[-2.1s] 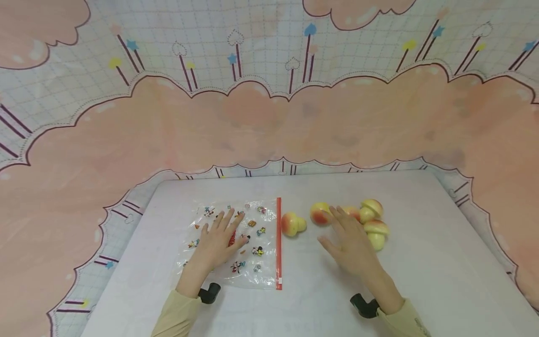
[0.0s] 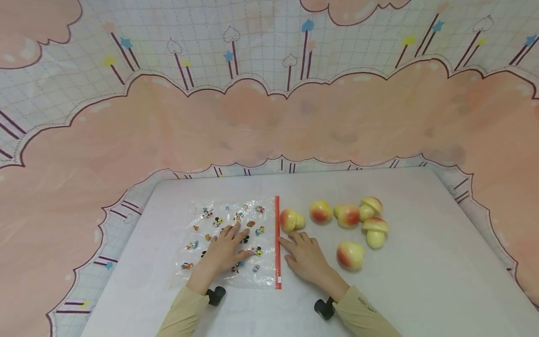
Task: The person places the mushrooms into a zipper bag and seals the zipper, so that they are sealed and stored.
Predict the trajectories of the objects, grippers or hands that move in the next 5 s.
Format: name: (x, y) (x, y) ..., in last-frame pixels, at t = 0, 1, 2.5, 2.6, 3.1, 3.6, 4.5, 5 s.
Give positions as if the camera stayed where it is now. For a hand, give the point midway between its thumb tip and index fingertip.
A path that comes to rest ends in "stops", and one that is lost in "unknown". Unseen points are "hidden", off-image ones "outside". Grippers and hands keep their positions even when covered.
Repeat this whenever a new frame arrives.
left hand: (245, 240) (238, 242) (255, 236) (256, 235) (245, 230) (240, 229) (247, 229) (248, 229)
right hand: (276, 247) (279, 249) (278, 250) (279, 250) (279, 250) (278, 249) (281, 249) (291, 240)

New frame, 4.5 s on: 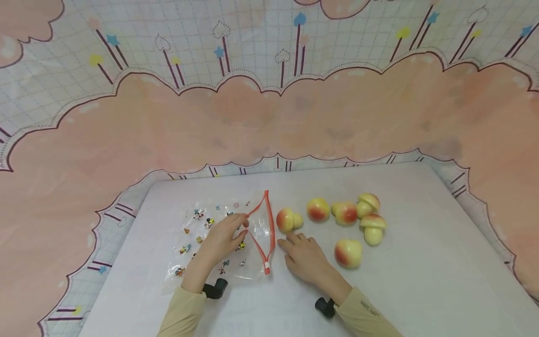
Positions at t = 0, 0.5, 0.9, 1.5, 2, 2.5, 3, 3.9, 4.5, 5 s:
yellow and red toy mushroom: (288, 220) (288, 220) (288, 220) (289, 221) (288, 221) (288, 221) (283, 223) (263, 228) (260, 232) (254, 235)
right hand: (277, 248) (287, 239) (292, 231) (282, 221) (278, 220) (277, 219) (273, 221) (257, 225) stops

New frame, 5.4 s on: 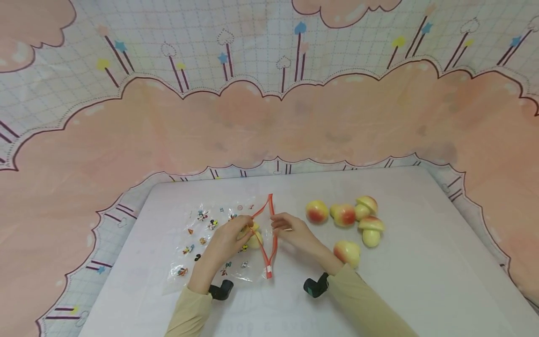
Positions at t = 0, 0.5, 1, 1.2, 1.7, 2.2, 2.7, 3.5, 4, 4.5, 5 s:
yellow and red toy mushroom: (318, 212) (318, 212) (318, 212) (316, 212) (315, 211) (315, 211) (314, 211) (295, 213) (277, 225) (268, 233) (266, 234)
right hand: (267, 225) (296, 215) (310, 204) (308, 206) (307, 208) (308, 209) (306, 208) (288, 211) (272, 223) (265, 231) (263, 232)

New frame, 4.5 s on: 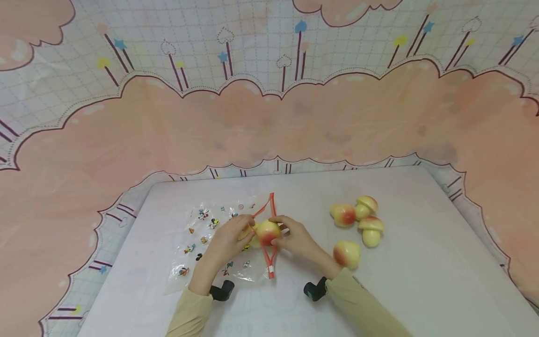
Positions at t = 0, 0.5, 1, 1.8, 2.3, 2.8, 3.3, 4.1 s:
yellow and red toy mushroom: (268, 233) (266, 233) (263, 234) (253, 248) stops
right hand: (265, 231) (263, 232) (258, 232) (258, 239) (265, 232) (280, 226) (300, 229) (331, 247)

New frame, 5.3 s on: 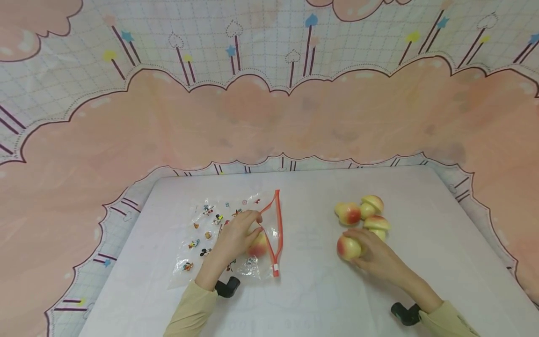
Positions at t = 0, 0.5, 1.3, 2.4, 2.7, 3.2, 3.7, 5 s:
yellow and red toy mushroom: (350, 247) (350, 247) (330, 238) (291, 224) (284, 220) (274, 221) (272, 224) (259, 233)
right hand: (342, 248) (341, 248) (324, 237) (285, 220) (279, 216) (271, 214) (267, 217) (264, 225)

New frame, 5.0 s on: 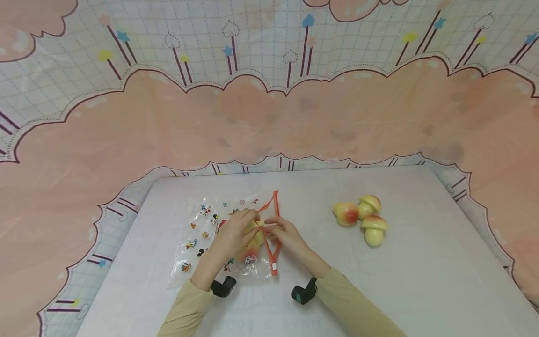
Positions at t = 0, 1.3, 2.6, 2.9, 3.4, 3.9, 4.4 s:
right hand: (262, 225) (299, 220) (334, 208) (336, 209) stops

